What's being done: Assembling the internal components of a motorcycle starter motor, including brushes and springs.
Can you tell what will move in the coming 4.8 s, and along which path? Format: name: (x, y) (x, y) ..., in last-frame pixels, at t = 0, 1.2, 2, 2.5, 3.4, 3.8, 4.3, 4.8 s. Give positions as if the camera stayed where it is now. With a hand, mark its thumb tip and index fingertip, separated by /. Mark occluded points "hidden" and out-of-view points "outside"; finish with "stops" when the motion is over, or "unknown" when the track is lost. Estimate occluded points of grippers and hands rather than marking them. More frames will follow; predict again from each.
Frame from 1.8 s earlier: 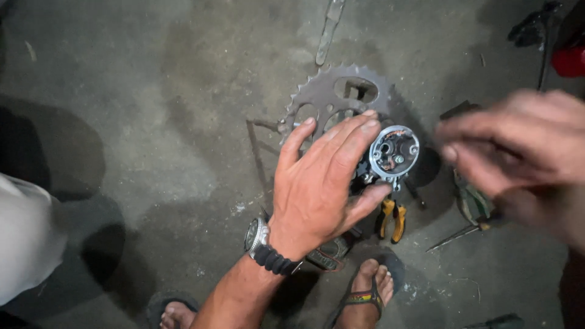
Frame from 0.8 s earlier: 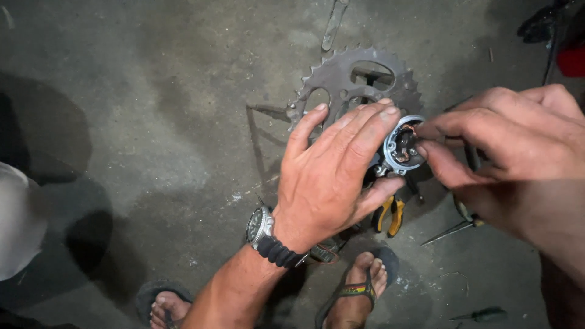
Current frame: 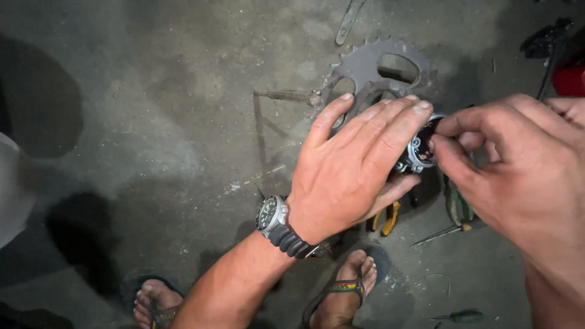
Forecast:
copper-wound motor armature: hidden (357, 222) (357, 222) (357, 222) (357, 222) (357, 222) (404, 303) outside
left hand: (408, 173)/(421, 108) (422, 168)/(420, 108) (427, 165)/(430, 107) (427, 164)/(416, 101) (379, 162)/(349, 124) (312, 188)/(296, 163) (358, 298)/(347, 273) outside
right hand: (433, 130)/(446, 127) (428, 137)/(461, 131) (462, 139)/(466, 120) (436, 133)/(440, 102) (473, 127)/(466, 108) (355, 234)/(366, 210) (389, 327)/(375, 279) outside

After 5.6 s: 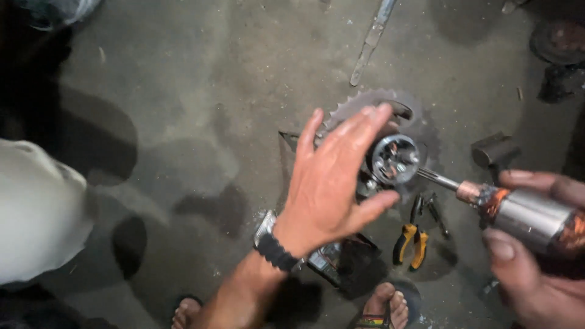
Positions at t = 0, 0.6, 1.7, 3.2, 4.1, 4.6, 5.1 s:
copper-wound motor armature: (526, 218) (469, 178) (419, 156) (356, 139) (409, 163) (422, 160) (422, 160)
green-handled screwdriver: outside outside outside outside outside (519, 189) (469, 241)
left hand: (403, 192)/(378, 111) (396, 175)/(373, 106) (398, 184)/(372, 108) (399, 184)/(351, 99) (401, 181)/(392, 119) (404, 186)/(378, 111) unknown
right hand: (492, 235)/(553, 184) (475, 219)/(526, 168) (444, 213)/(491, 156) (424, 201)/(456, 146) (452, 172)/(454, 171) (522, 200)/(505, 160) (495, 251)/(465, 228)

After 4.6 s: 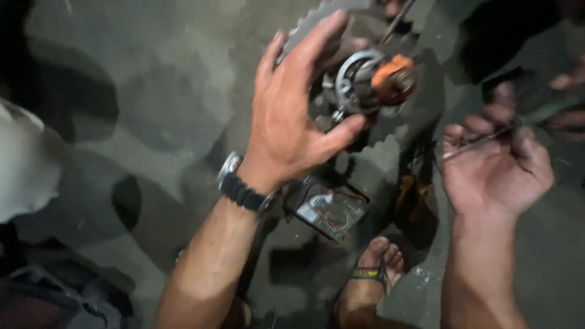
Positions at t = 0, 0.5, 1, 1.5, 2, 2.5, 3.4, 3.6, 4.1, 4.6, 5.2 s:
green-handled screwdriver: (521, 123) (380, 195) (392, 117) (365, 89) (365, 80) (363, 48) (370, 83) (372, 84) (359, 50) (392, 47) (390, 38)
right hand: (523, 137)/(508, 92) (479, 193)/(451, 172) (443, 116)/(460, 99) (428, 105)/(465, 104) (426, 113)/(462, 110) (420, 108)/(460, 98) (425, 125)/(462, 123) (426, 122)/(465, 121) (419, 114)/(456, 108) (426, 97)/(453, 95) (425, 94)/(451, 94)

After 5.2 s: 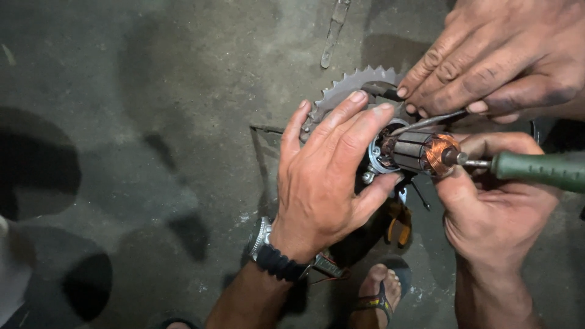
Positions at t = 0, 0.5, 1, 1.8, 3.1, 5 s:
green-handled screwdriver: (514, 166) (514, 169) (513, 168) (514, 203) (512, 192) (492, 190)
left hand: (398, 171)/(385, 112) (399, 172)/(385, 114) (399, 171)/(380, 107) (399, 170)/(377, 107) (400, 188)/(406, 106) (400, 178)/(345, 71)
right hand: (441, 153)/(467, 155) (446, 163)/(468, 155) (442, 159)/(467, 155) (433, 176)/(458, 171) (438, 171)/(466, 167) (482, 148)/(468, 99)

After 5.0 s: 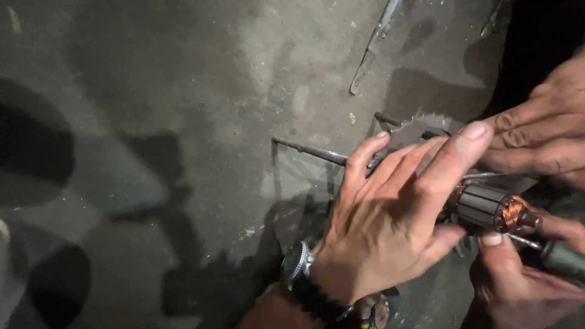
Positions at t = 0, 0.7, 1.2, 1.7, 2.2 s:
copper-wound motor armature: (487, 207) (487, 207) (499, 210) (473, 196) hidden
green-handled screwdriver: (553, 255) (546, 253) (548, 255) (547, 251) (544, 243)
left hand: (459, 229)/(467, 138) (446, 225)/(445, 133) (446, 213)/(541, 184) (463, 212)/(520, 228) (487, 233)/(459, 154)
right hand: (548, 216)/(531, 165) (486, 234)/(457, 146) (483, 228)/(508, 232) (473, 205)/(516, 217) (474, 203)/(508, 217)

